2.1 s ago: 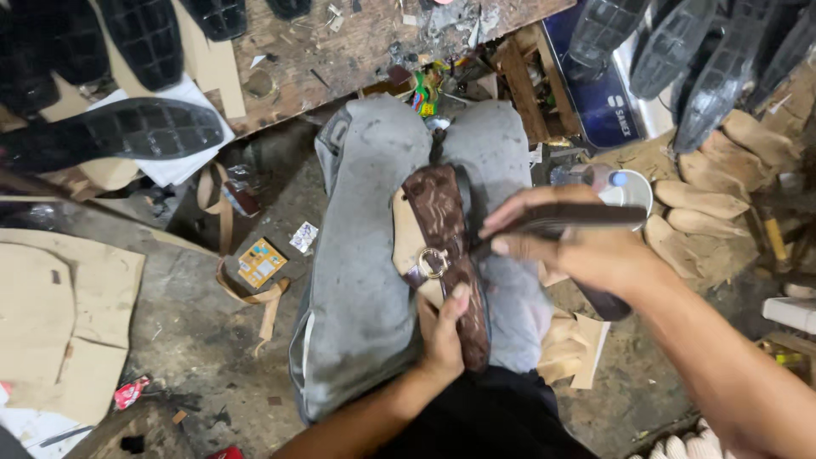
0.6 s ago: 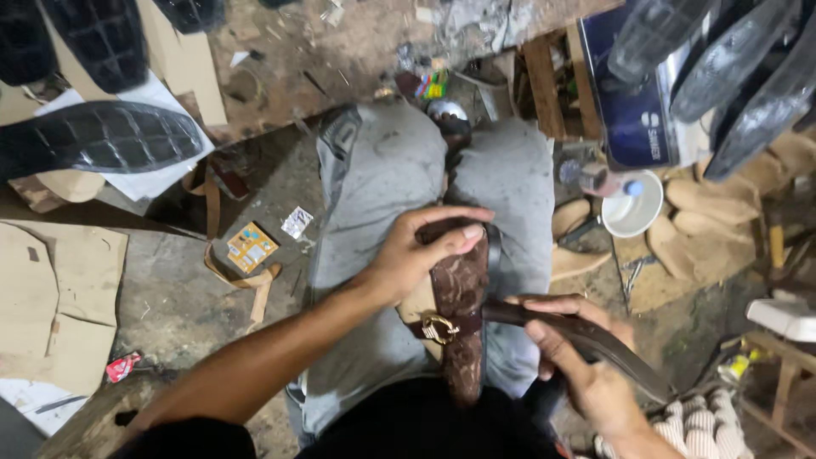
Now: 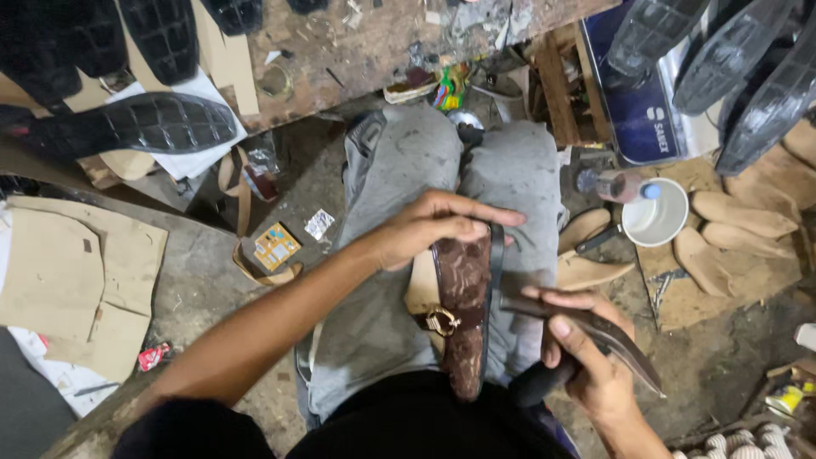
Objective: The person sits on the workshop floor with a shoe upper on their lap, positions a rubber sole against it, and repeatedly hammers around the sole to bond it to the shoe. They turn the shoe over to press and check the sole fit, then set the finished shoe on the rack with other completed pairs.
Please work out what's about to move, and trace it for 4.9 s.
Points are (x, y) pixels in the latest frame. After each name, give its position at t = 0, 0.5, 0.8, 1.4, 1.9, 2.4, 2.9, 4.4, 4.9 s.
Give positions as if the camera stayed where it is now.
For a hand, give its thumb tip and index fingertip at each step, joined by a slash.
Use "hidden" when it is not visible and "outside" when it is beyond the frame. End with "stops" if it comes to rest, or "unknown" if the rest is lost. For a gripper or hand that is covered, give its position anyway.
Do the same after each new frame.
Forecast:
brown lace shoe with gold buckle on a last: (462, 306) (459, 274) (461, 253) (461, 251) (452, 286) (494, 357) (466, 266) (446, 306) (450, 280)
cobbler's hammer with black handle: (580, 337) (578, 308) (576, 277) (572, 251) (588, 224) (599, 362) (619, 437) (570, 403) (575, 411)
left hand: (477, 232)/(508, 225) (490, 196)/(503, 219) (490, 182)/(503, 206) (488, 182)/(502, 206) (472, 191)/(495, 201) (500, 315)/(517, 315) (545, 366)/(498, 379) (419, 305)/(454, 286) (441, 300)/(462, 289)
right hand: (559, 321)/(547, 297) (539, 298)/(540, 280) (558, 271)/(545, 257) (561, 241)/(546, 231) (547, 226)/(535, 217) (604, 367)/(589, 328) (567, 419)/(564, 381) (566, 395)/(537, 352) (547, 395)/(532, 364)

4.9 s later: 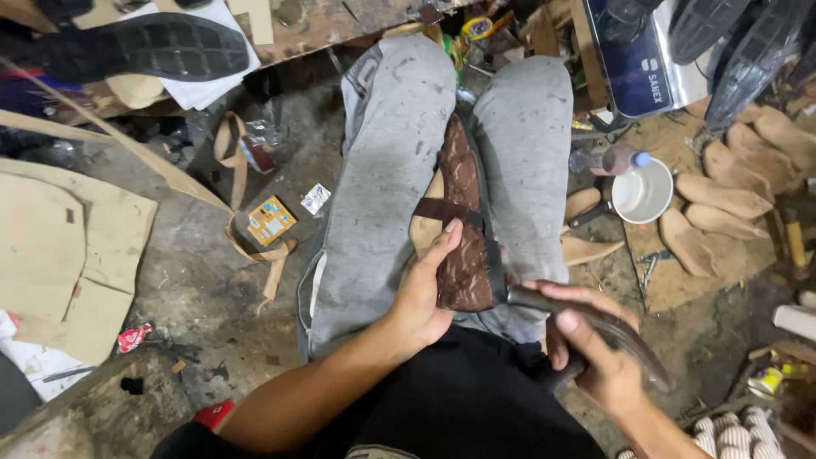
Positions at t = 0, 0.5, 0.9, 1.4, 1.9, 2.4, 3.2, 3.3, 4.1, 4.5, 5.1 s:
brown lace shoe with gold buckle on a last: (459, 217) (457, 216) (457, 219) (455, 214) (457, 233) (462, 229) (465, 231) (466, 233) (470, 232) (469, 240) (458, 221)
cobbler's hammer with black handle: (587, 329) (572, 307) (564, 292) (570, 270) (555, 313) (560, 267) (552, 238) (555, 240) (561, 211) (576, 187) (595, 183)
left hand: (451, 233)/(470, 228) (450, 247)/(450, 231) (450, 252)/(450, 238) (453, 248)/(453, 229) (448, 264)/(452, 248) (454, 266)/(453, 246) (456, 272)/(454, 258) (456, 273)/(453, 257) (461, 269)/(455, 251) (457, 278)/(457, 264) (458, 265)/(460, 247)
right hand: (558, 316)/(542, 291) (539, 294)/(523, 286) (530, 279)/(520, 269) (528, 265)/(516, 250) (520, 291)/(519, 273) (510, 258)/(504, 241) (535, 220)/(526, 216) (532, 218)/(526, 213) (533, 192)/(533, 186) (520, 193)/(519, 173) (541, 161)/(540, 133)

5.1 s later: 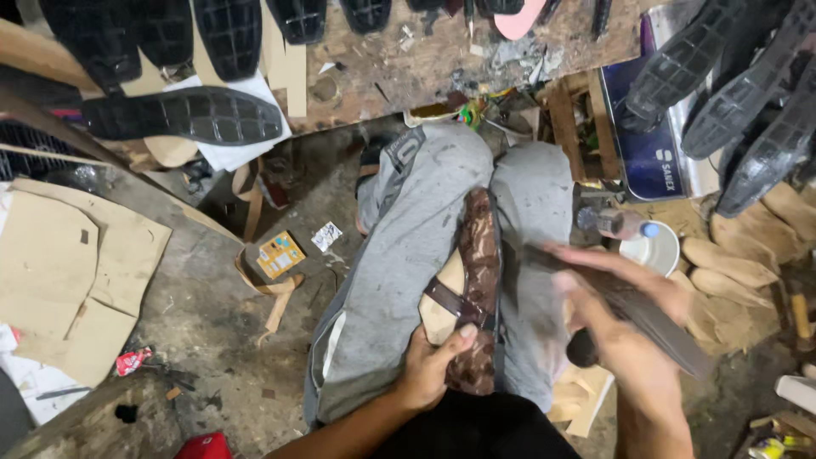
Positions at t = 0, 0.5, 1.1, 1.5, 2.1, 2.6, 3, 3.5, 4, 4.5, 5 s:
brown lace shoe with gold buckle on a last: (469, 291) (494, 307) (499, 183) (500, 190) (511, 179) (510, 171) (505, 170) (510, 176) (504, 174) stops
cobbler's hammer with black handle: (612, 303) (591, 319) outside (676, 308) (699, 422) (537, 229) (552, 247) (566, 287) (623, 315) (622, 230) (726, 328)
left hand: (467, 336)/(470, 316) (472, 356)/(472, 309) (425, 153)/(422, 145) (428, 156)/(423, 146) (429, 127)/(431, 140) (429, 123)/(430, 139) (422, 121)/(426, 140) (381, 125)/(429, 131) (388, 119)/(417, 126) (386, 112)/(414, 125) (390, 112)/(413, 121)
right hand: (560, 272)/(560, 243) (553, 326)/(581, 296) outside/(768, 443) (614, 326)/(609, 317) (595, 359)/(595, 311) (515, 267)/(519, 267) (523, 274)/(536, 261) (505, 280)/(515, 262) (555, 299)/(553, 285) (592, 263)/(588, 261) (661, 291)/(632, 282)

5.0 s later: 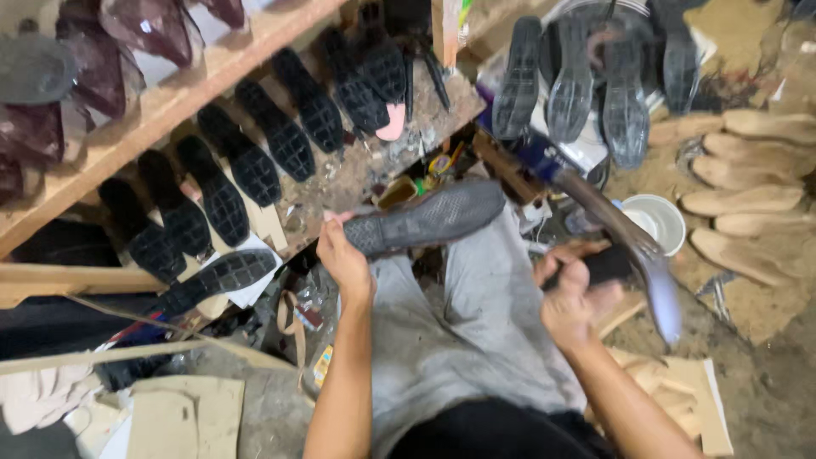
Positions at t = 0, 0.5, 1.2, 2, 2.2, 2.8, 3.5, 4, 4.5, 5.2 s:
brown lace shoe with gold buckle on a last: (423, 221) (421, 218) (422, 217) (426, 217) (425, 219) (424, 213) (427, 217) (427, 221) (415, 247) (416, 261)
cobbler's hammer with black handle: (618, 249) (542, 221) (568, 378) (499, 242) (550, 232) (574, 200) (661, 151) (441, 276) (531, 407) (531, 407)
left hand: (327, 217)/(350, 216) (327, 212)/(352, 212) (328, 214)/(356, 212) (332, 207)/(357, 210) (332, 207)/(358, 210) (333, 206)/(357, 210) (333, 206)/(360, 206) (329, 212)/(362, 213) (316, 250)/(349, 222) (414, 331)/(373, 239)
right hand: (552, 244)/(541, 249) (524, 250)/(536, 247) (491, 322)/(473, 289) (490, 261)/(499, 253) (527, 258)/(525, 253) (556, 238)/(552, 248) (610, 236)/(594, 233) (446, 302)/(445, 279) (554, 308)/(561, 289) (438, 310)/(437, 210)

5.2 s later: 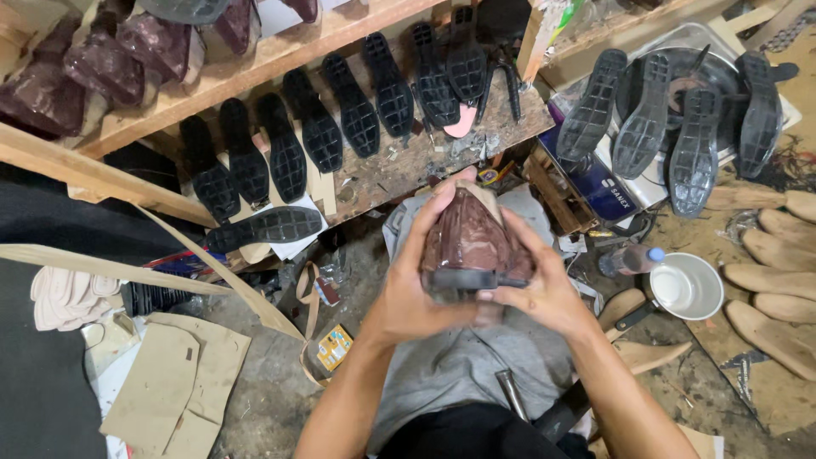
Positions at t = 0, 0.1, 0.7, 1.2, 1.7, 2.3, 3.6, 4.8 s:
brown lace shoe with gold buckle on a last: (474, 240) (458, 250) (475, 259) (502, 242) (507, 242) (510, 243) (464, 263) (458, 260)
left hand: (471, 294)/(451, 203) (482, 287)/(446, 195) (483, 290)/(448, 206) (380, 255)/(386, 222) (377, 253)/(388, 221) (408, 265)/(400, 226) (473, 273)/(457, 259) (476, 277)/(450, 263)
right hand: (477, 297)/(498, 204) (466, 315)/(486, 195) (460, 297)/(499, 216) (615, 241)/(580, 209) (619, 234)/(584, 207) (605, 232)/(570, 211) (513, 318)/(514, 309) (502, 316)/(533, 286)

